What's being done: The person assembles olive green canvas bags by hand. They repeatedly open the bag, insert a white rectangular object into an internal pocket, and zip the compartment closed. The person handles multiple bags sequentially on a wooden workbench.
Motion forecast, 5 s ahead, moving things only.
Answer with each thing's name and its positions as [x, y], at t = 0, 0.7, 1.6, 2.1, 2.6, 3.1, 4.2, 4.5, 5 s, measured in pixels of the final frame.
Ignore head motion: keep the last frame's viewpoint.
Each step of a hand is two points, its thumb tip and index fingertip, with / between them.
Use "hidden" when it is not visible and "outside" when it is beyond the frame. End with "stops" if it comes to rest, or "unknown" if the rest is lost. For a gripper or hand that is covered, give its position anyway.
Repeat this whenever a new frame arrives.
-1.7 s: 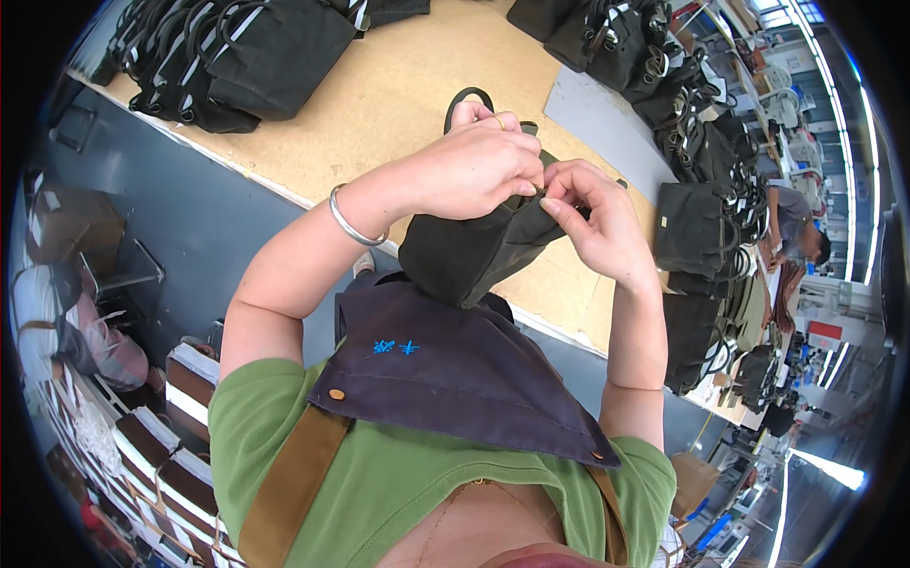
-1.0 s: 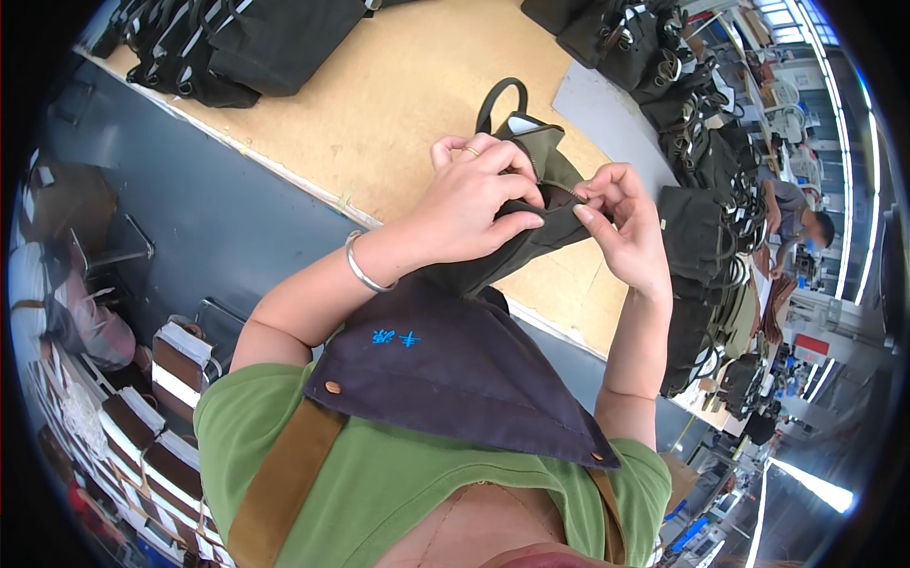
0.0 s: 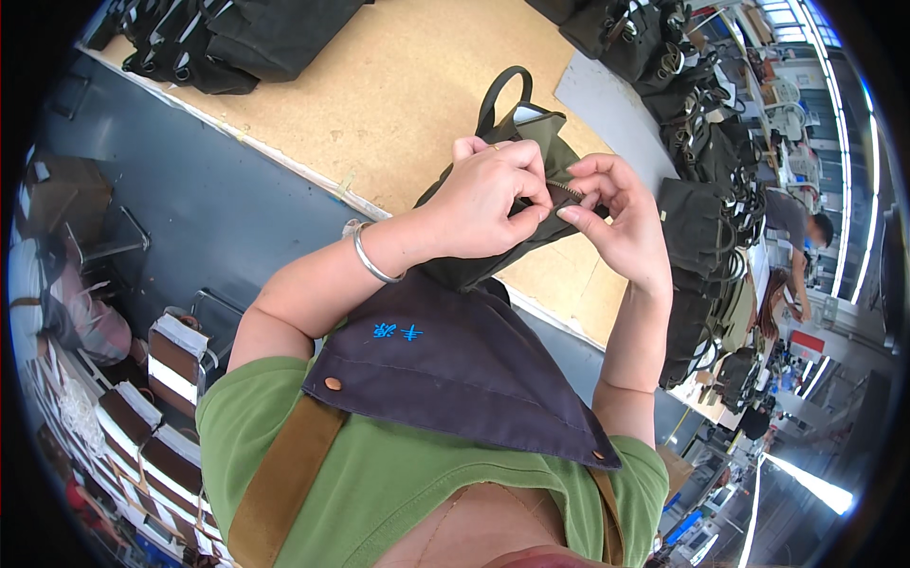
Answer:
olive green canvas bag: [515, 206] [497, 195] [519, 156] [511, 158] [516, 159] [512, 157] [527, 187] stops
left hand: [536, 216]/[538, 217] [470, 160]/[482, 152] [498, 187]/[512, 185] [471, 205]/[487, 213] [472, 227]/[477, 220] [486, 206]/[482, 194] [506, 193]/[510, 175] stops
right hand: [563, 211]/[573, 174] [538, 232]/[549, 175] [540, 236]/[539, 227] [504, 221]/[504, 221] [515, 202]/[507, 197] [509, 212]/[504, 210] [535, 200]/[532, 193] [535, 204]/[528, 194] [536, 209]/[527, 197]

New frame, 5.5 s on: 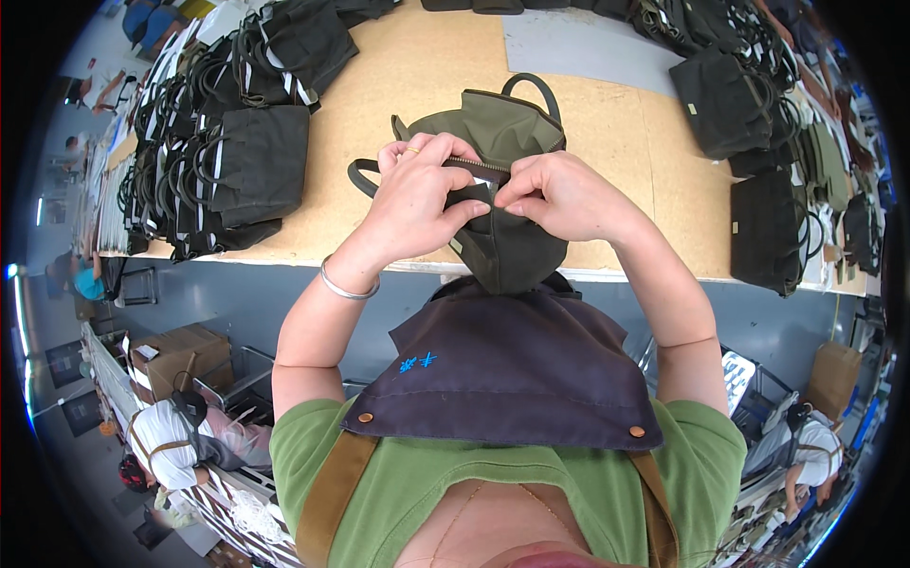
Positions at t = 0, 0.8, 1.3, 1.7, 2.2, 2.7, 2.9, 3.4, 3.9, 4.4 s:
left hand: [475, 214]/[467, 195] [476, 216]/[470, 194] [471, 201]/[462, 190] [476, 180]/[461, 173] [481, 180]/[461, 177] [480, 178]/[463, 178] [479, 178]/[462, 179] [476, 182]/[472, 173] [470, 190]/[465, 181] [470, 199]/[467, 191]
right hand: [517, 208]/[500, 203] [504, 220]/[504, 216] [509, 184]/[508, 181] [506, 175]/[503, 167] [509, 180]/[501, 170] [512, 181]/[502, 173] [510, 181]/[501, 175] [502, 179]/[503, 161] [483, 210]/[493, 202] [491, 225]/[500, 197]

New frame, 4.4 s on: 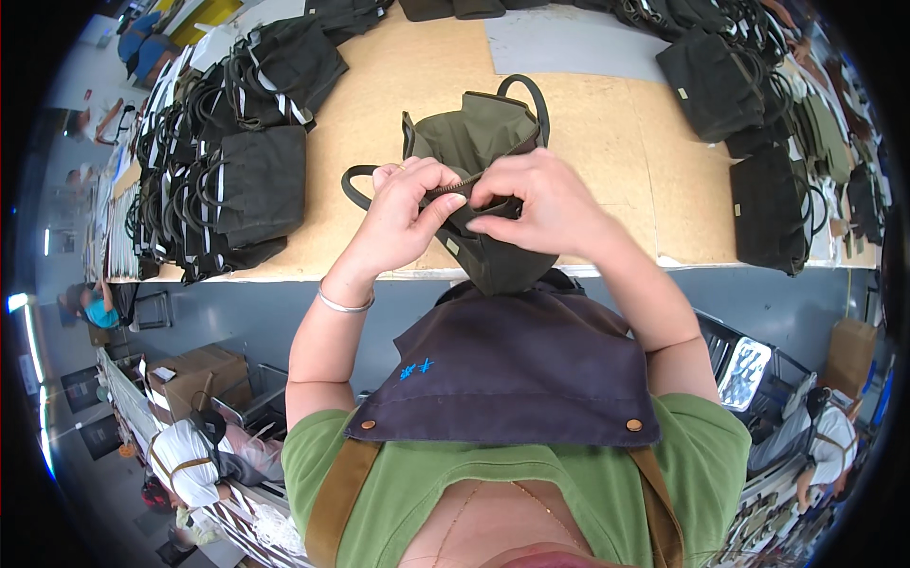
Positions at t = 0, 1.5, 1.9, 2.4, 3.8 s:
olive green canvas bag: [485, 189] [480, 202] [480, 201] [480, 200] [472, 204]
left hand: [460, 203]/[457, 195] [481, 217]/[480, 213] [483, 218]/[483, 217] [491, 222]/[491, 218] [492, 224]/[492, 210]
right hand: [483, 227]/[490, 199] [528, 214]/[516, 205] [534, 216]/[517, 205] [534, 206]/[515, 205] [520, 206]/[519, 199]

